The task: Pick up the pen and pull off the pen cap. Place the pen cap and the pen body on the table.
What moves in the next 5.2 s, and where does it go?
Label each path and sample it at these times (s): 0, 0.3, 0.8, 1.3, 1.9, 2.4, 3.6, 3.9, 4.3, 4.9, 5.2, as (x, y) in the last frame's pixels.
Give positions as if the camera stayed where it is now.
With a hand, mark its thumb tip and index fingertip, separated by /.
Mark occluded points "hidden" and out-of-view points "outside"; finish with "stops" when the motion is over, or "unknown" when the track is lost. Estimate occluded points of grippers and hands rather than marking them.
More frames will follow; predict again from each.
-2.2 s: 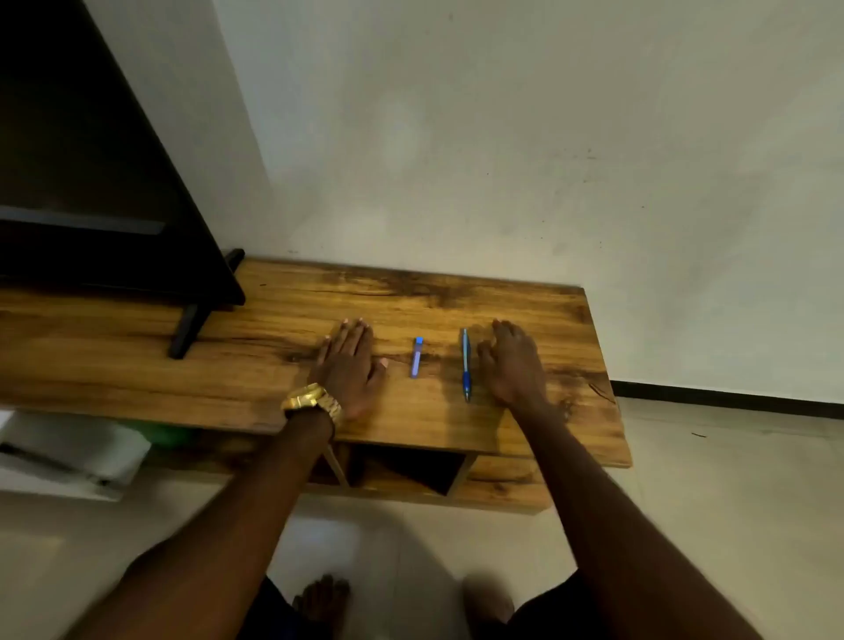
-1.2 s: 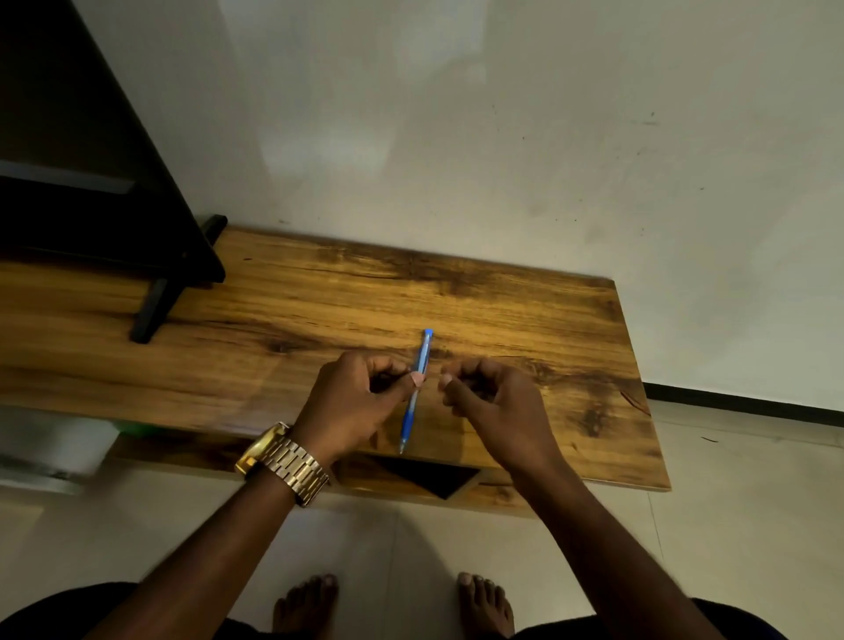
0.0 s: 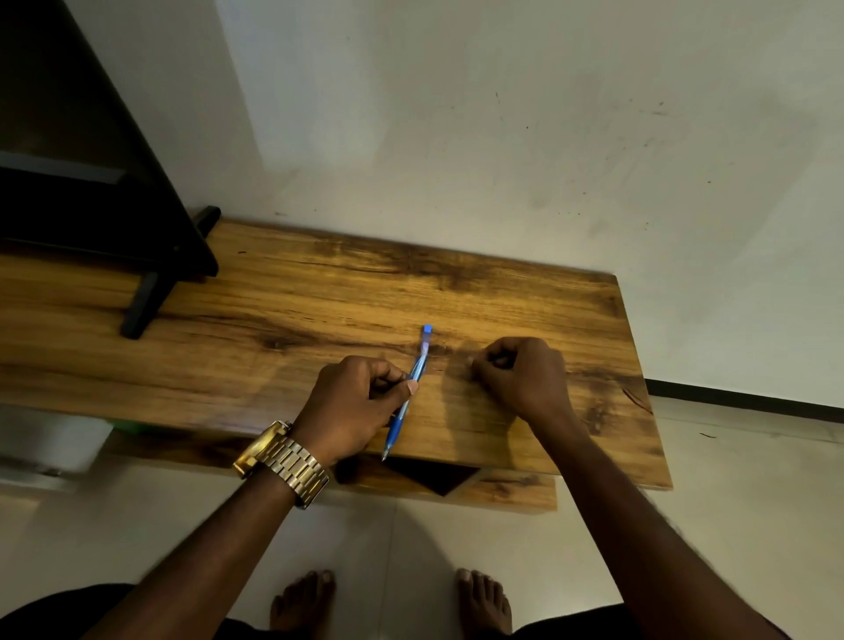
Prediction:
blue mechanical pencil: (405, 405) (420, 404) (432, 409) (397, 392) (371, 374) (371, 375) (379, 351) stops
translucent purple lead case: (423, 347) (423, 347) (423, 347) (423, 347) (423, 347) (423, 347) (442, 369) (447, 365) (442, 357) (443, 348) (482, 362)
blue lead case cap: (426, 329) (426, 329) (426, 329) (426, 329) (426, 329) (426, 329) hidden hidden (513, 319) (513, 356) hidden
tiny white pencil eraser: hidden (444, 348) hidden hidden (499, 368) (499, 368) (499, 368) (499, 368) (499, 368) (499, 368) hidden
left hand: (412, 383)/(415, 382) (428, 384)/(432, 381) (440, 392)/(443, 384) (405, 372)/(404, 368) (378, 360)/(369, 353) (376, 349)/(362, 343) (430, 382)/(432, 378) (431, 373)/(434, 368) (426, 368)/(428, 368) (428, 359)/(432, 360) (465, 365)/(468, 368)
right hand: (473, 356)/(478, 360) (471, 348)/(465, 357) (466, 361)/(461, 364) (508, 346)/(509, 355) (538, 316)/(538, 328) (541, 315)/(540, 325) (454, 341)/(448, 356) (468, 341)/(466, 356) (517, 318)/(516, 329) (568, 299)/(526, 301) (557, 318)/(477, 294)

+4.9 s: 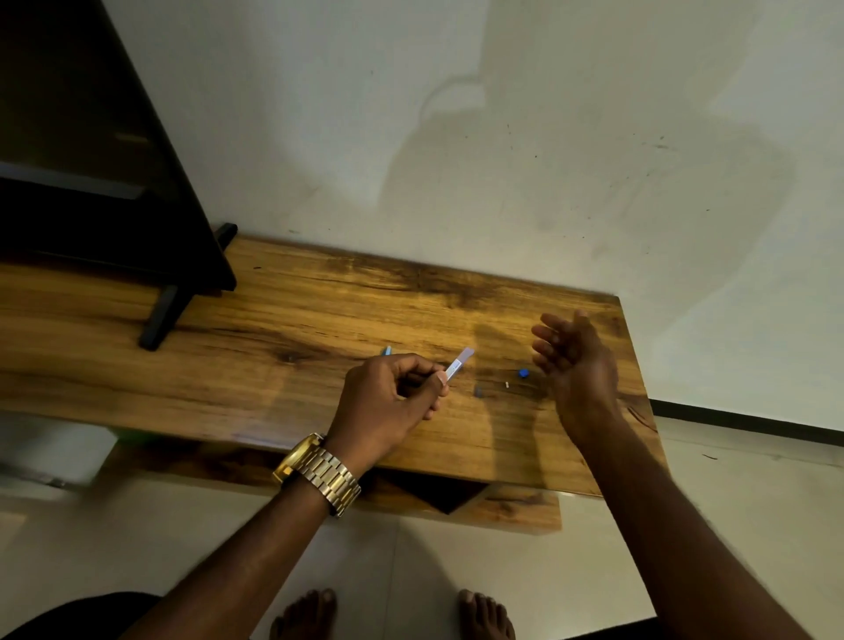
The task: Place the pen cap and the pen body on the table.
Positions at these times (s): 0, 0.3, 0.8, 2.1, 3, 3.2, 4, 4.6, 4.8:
blue mechanical pencil: (386, 352) (386, 352) (386, 352) (386, 352) (386, 352) (386, 352) (386, 371) (386, 381) (404, 369)
translucent purple lead case: (456, 364) (496, 378) (512, 396) (444, 378) hidden hidden hidden (451, 388) (451, 388)
thin pencil lead: hidden hidden hidden hidden hidden hidden (465, 367) (475, 354) (478, 349)
left hand: (442, 375)/(446, 375) (479, 381)/(482, 384) (512, 392)/(503, 403) (447, 386)/(436, 394) (499, 400)/(483, 399) (496, 404)/(483, 399) (467, 379)/(456, 376) (406, 376)/(380, 369) (406, 371)/(395, 367)
right hand: (576, 318)/(535, 320) (566, 337)/(487, 312) (562, 353)/(487, 324) (614, 333)/(520, 306) (578, 326)/(480, 307) (573, 326)/(476, 310) (475, 364)/(473, 365) (525, 334)/(520, 334) (521, 335)/(516, 334)

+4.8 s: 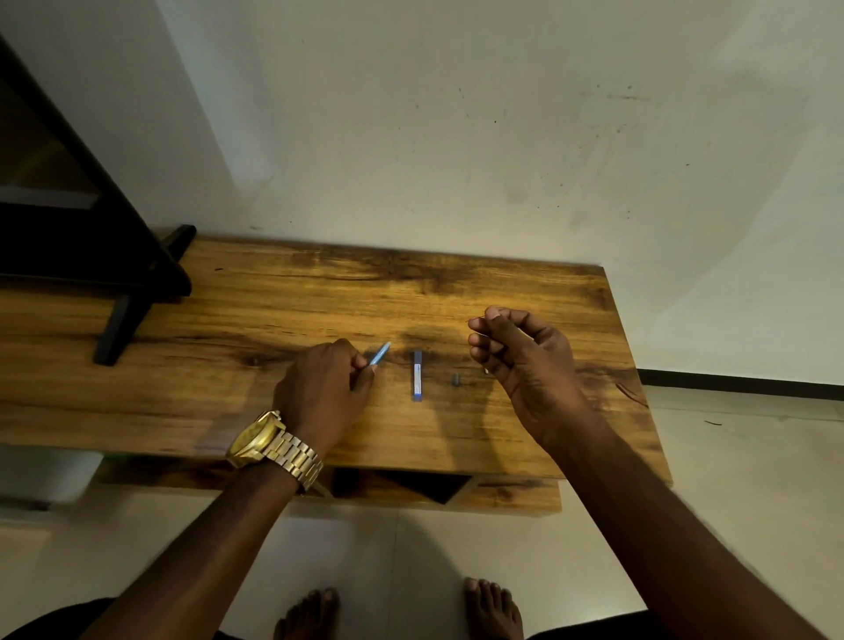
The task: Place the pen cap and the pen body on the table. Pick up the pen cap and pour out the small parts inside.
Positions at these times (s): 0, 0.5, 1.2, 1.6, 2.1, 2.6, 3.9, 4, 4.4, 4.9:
blue mechanical pencil: (371, 364) (402, 351) (407, 355) (418, 357) (397, 345) (403, 341) (409, 365) (410, 364) (369, 329) (383, 331)
tiny white pencil eraser: (487, 372) (487, 372) (487, 372) (487, 372) (487, 372) hidden hidden hidden (386, 278) (407, 292)
left hand: (375, 365)/(365, 362) (415, 354)/(414, 328) (418, 358)/(416, 332) (425, 358)/(419, 338) (411, 337)/(402, 319) (415, 344)/(408, 322) (424, 364)/(421, 341) (424, 362)/(421, 339) (385, 325)/(369, 313) (398, 336)/(380, 322)
right hand: (490, 318)/(486, 317) (474, 321)/(466, 322) (467, 327)/(462, 330) (467, 327)/(464, 318) (499, 365)/(496, 355) (486, 337)/(480, 338) (462, 343)/(458, 342) (464, 340)/(458, 334) (462, 384)/(463, 369) (457, 365)/(459, 358)

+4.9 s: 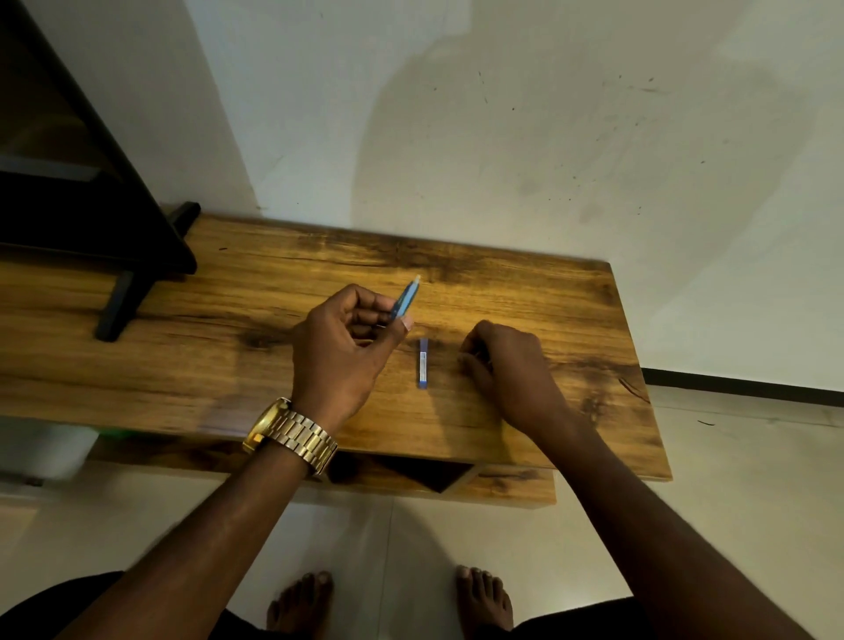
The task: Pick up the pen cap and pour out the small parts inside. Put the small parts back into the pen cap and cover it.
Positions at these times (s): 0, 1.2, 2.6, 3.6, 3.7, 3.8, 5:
blue mechanical pencil: (397, 314) (424, 349) (369, 356) (369, 336) stops
translucent purple lead case: (423, 363) (423, 363) (423, 363) (442, 354) (448, 348) (456, 343) (450, 338)
blue lead case cap: hidden hidden (510, 349) (494, 324) (490, 324) (486, 322) (460, 313)
small translucent pencil end cap: hidden (457, 328) (378, 320) stops
left hand: (408, 321)/(391, 307) (436, 357)/(427, 337) (388, 349)/(359, 329) (432, 364)/(425, 361) (434, 359)/(433, 358) (437, 353)/(440, 356) (444, 352)/(441, 359)
right hand: (463, 354)/(465, 347) (472, 328)/(464, 324) (517, 350)/(507, 333) (496, 330)/(492, 322) (493, 328)/(488, 323) (490, 326)/(484, 323) (462, 324)/(462, 315)

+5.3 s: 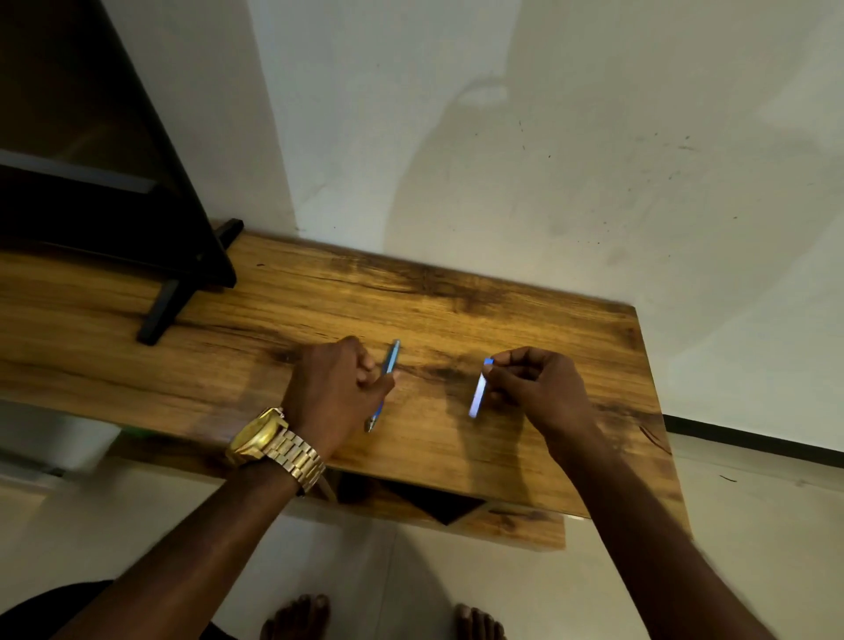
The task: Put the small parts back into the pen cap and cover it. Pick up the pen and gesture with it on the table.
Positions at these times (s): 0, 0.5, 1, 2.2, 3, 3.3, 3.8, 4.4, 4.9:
blue mechanical pencil: (384, 383) (387, 387) (408, 381) (591, 360) (582, 366) (579, 367) stops
translucent purple lead case: (479, 392) (489, 407) (473, 404) stops
blue lead case cap: (488, 362) (490, 378) (481, 379) stops
small translucent pencil end cap: (397, 344) (414, 352) (432, 344) (650, 334) (639, 338) stops
left hand: (401, 378)/(373, 374) (390, 394)/(376, 393) (411, 391)/(398, 392) (426, 422)/(421, 394) (438, 427)/(424, 358) (444, 438)/(423, 358) stops
right hand: (486, 372)/(493, 368) (484, 381)/(496, 378) (491, 370)/(495, 373) (653, 312)/(618, 367) (638, 312)/(612, 370) (629, 311)/(611, 371) stops

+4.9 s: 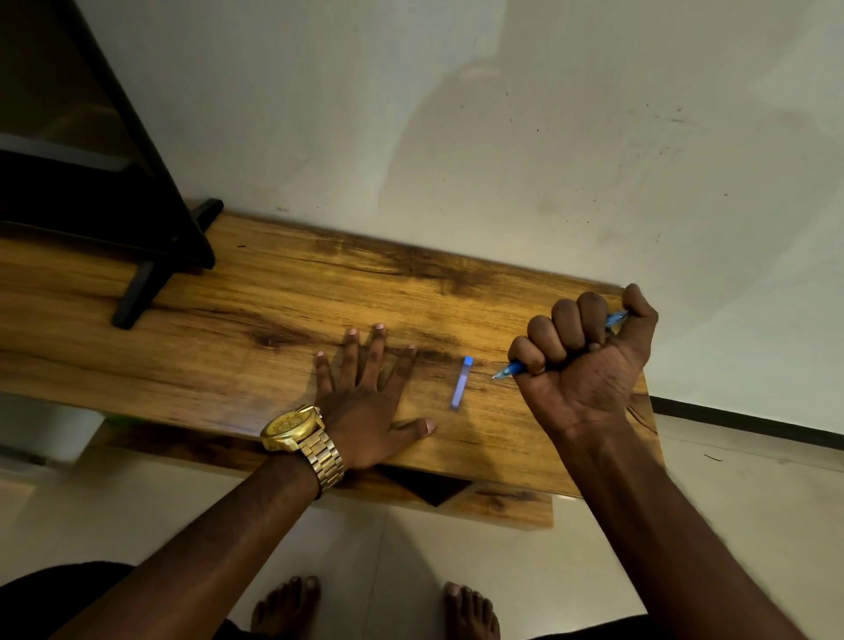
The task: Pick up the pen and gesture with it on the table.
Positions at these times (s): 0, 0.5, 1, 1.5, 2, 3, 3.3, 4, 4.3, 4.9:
small translucent pencil end cap: (621, 315) (621, 314) (612, 314) (605, 314) (610, 314) (604, 319) stops
right hand: (613, 283)/(594, 349) (611, 281)/(591, 348) (608, 281)/(587, 350) (595, 285)/(581, 349) (611, 281)/(583, 351) (597, 283)/(583, 352) (600, 283)/(584, 353) (593, 288)/(586, 353) (597, 284)/(584, 351) (590, 289)/(585, 351)

